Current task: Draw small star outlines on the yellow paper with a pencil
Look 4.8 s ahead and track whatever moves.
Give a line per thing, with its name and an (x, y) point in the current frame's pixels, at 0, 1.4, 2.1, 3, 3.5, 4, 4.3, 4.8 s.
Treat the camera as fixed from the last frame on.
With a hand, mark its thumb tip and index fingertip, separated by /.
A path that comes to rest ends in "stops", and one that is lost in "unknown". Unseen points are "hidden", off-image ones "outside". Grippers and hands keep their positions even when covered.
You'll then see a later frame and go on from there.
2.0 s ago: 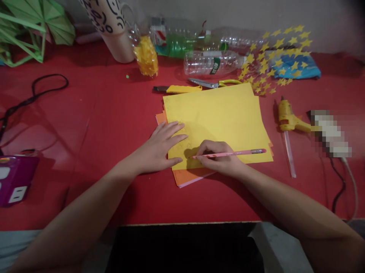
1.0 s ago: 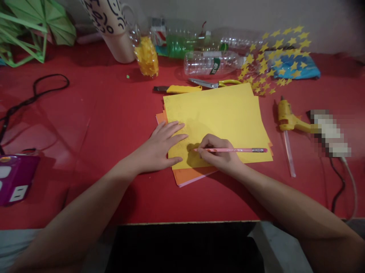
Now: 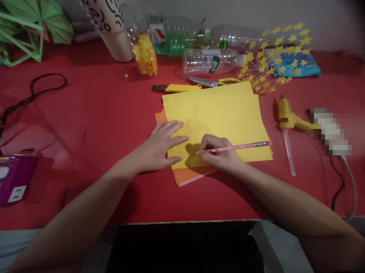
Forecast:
pink pencil: (234, 148) (233, 150) (229, 153) (229, 155) (233, 153) (234, 152) (235, 153) (234, 156)
right hand: (201, 153)/(207, 154) (200, 154)/(206, 157) (196, 154)/(200, 157) (196, 153)/(199, 157) (200, 152)/(206, 155) (202, 151)/(207, 153) (203, 151)/(208, 154) (201, 154)/(205, 157)

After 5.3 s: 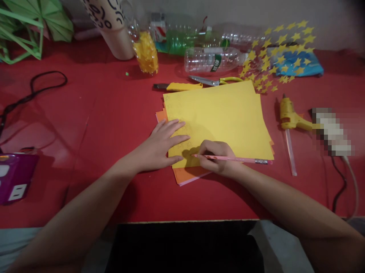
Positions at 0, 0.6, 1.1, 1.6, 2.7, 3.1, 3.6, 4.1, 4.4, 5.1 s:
pink pencil: (233, 159) (231, 159) (231, 156) (225, 146) (240, 140) (231, 124) (231, 130) (232, 124) stops
yellow paper sheet with pencilled stars: (215, 124) (215, 124) (215, 124) (219, 125) (228, 151) (225, 152) stops
left hand: (183, 156)/(189, 140) (183, 156)/(189, 139) (182, 156)/(189, 140) (183, 152)/(190, 138) (178, 132)/(181, 122) (178, 133)/(183, 128) (179, 130)/(184, 128) (174, 127)/(181, 132) stops
right hand: (199, 156)/(203, 160) (199, 157)/(201, 161) (198, 157)/(201, 160) (206, 132)/(198, 130) (209, 126)/(208, 136) (201, 125)/(200, 125) (202, 128)/(203, 125) (202, 127)/(206, 127) stops

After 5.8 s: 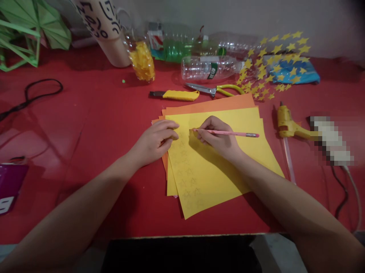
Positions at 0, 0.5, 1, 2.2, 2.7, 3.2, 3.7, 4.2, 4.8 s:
right hand: (196, 130)/(203, 133) (197, 131)/(204, 134) (199, 134)/(207, 134) (203, 135)/(208, 135) (198, 134)/(205, 136) (194, 134)/(200, 138) (195, 134)/(200, 137) (199, 134)/(205, 136) (201, 134)/(208, 135)

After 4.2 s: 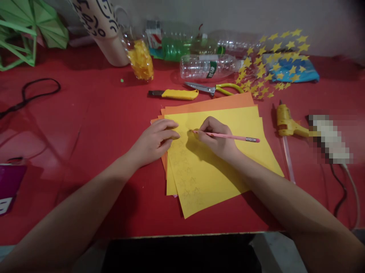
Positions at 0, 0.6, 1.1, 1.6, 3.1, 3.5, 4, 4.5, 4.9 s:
pink pencil: (225, 136) (229, 135) (227, 137) (224, 140) (228, 135) (238, 129) (230, 136) stops
left hand: (171, 136)/(179, 140) (172, 135)/(179, 139) (171, 136)/(179, 140) (171, 136)/(179, 140) (165, 133)/(179, 132) (173, 139)/(181, 132) (173, 138)/(183, 139) stops
right hand: (199, 133)/(204, 135) (200, 133)/(207, 134) (199, 134)/(205, 136) (196, 137)/(203, 139) (195, 136)/(197, 134) (199, 132)/(206, 132) (198, 142)/(205, 143) stops

